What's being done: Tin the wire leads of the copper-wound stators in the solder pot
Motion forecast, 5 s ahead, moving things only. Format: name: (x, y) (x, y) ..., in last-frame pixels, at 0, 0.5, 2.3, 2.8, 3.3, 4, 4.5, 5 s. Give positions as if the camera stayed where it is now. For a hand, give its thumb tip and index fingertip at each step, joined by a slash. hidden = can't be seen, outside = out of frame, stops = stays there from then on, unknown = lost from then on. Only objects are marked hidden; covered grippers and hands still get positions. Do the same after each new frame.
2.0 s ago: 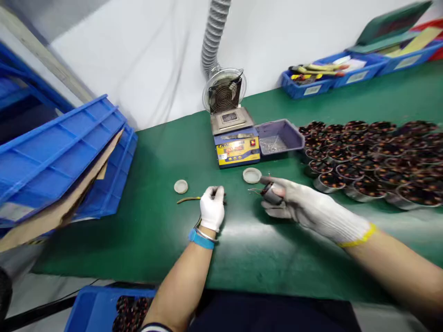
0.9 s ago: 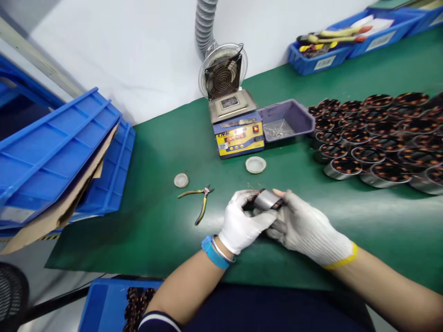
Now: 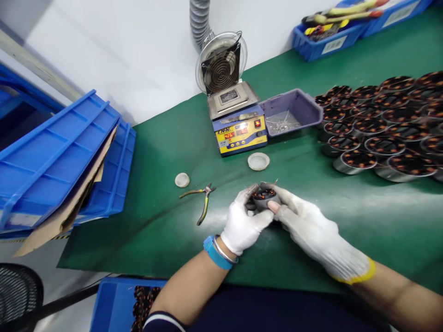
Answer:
copper-wound stator: (263, 196) (238, 192) (214, 177) stops
copper-wound stator: hidden hidden hidden hidden (273, 222) (285, 207) (284, 207) (280, 210)
left hand: (275, 211)/(263, 187) (244, 196)/(236, 182) (246, 195)/(248, 214) (256, 203)/(280, 212) (256, 197)/(286, 231) (254, 206)/(252, 213) (251, 196)/(244, 206) (260, 203)/(252, 212)
right hand: (265, 201)/(257, 185) (312, 188)/(322, 158) unknown

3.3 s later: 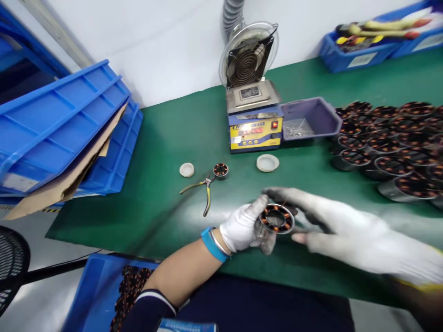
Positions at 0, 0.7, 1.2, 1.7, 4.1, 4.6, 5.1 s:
copper-wound stator: (277, 220) (296, 207) (293, 206) (288, 209) (249, 80) (250, 78) hidden
left hand: (265, 194)/(288, 230) (265, 202)/(259, 208) (264, 192)/(252, 201) (269, 200)/(258, 208) (275, 204)/(272, 202) (279, 205)/(274, 202) (284, 214)/(278, 208)
right hand: (289, 228)/(269, 196) (304, 206)/(291, 193) (301, 207)/(291, 195) (297, 210)/(286, 197) (250, 79)/(253, 70) (241, 66)/(266, 70) unknown

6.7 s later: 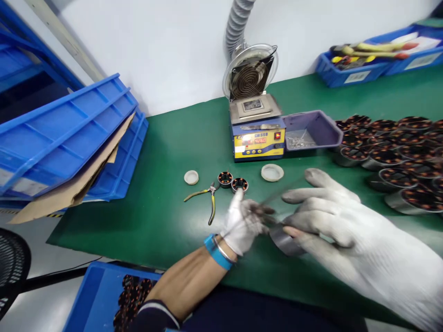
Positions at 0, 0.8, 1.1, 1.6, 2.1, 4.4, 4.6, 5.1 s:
copper-wound stator: (287, 238) (284, 220) (289, 224) (302, 229) (305, 231) (262, 92) (264, 85) (259, 85)
left hand: (241, 187)/(262, 210) (280, 216)/(292, 211) (282, 230)/(285, 208) (264, 196)/(254, 202) (288, 215)/(268, 224) (275, 206)/(268, 195) stops

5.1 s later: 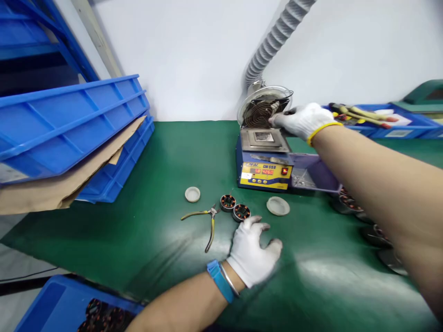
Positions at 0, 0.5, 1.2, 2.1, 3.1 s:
copper-wound stator: (278, 121) (303, 204) (262, 222) stops
copper-wound stator: hidden hidden (414, 261) (273, 259) (314, 310)
left hand: (278, 244)/(271, 230) (289, 257)/(286, 249) (319, 317)/(298, 257) (262, 223)/(288, 264) unknown
right hand: (276, 116)/(283, 128) (299, 209)/(297, 187) (360, 253)/(395, 245) (321, 300)/(313, 277) (335, 305)/(324, 305)

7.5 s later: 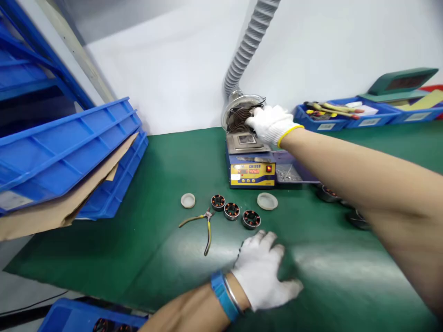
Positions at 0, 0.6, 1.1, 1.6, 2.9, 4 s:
copper-wound stator: (253, 120) (249, 130) (295, 159) hidden (251, 219) (251, 219)
copper-wound stator: hidden hidden hidden hidden (269, 253) (307, 278)
left hand: (303, 293)/(283, 253) (305, 294)/(282, 256) (302, 295)/(284, 258) outside/(321, 291) (255, 224)/(271, 262) unknown
right hand: (254, 125)/(254, 121) (248, 123)/(261, 128) (290, 148)/(284, 151) unknown

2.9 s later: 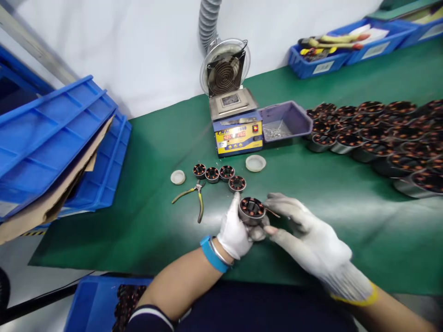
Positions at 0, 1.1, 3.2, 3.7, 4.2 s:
copper-wound stator: (252, 211) (279, 226) (275, 216) (283, 221) (283, 224)
right hand: (267, 223)/(264, 206) (287, 218)/(280, 221) (270, 227)/(268, 198) (287, 223)/(276, 204) (287, 226)/(276, 207)

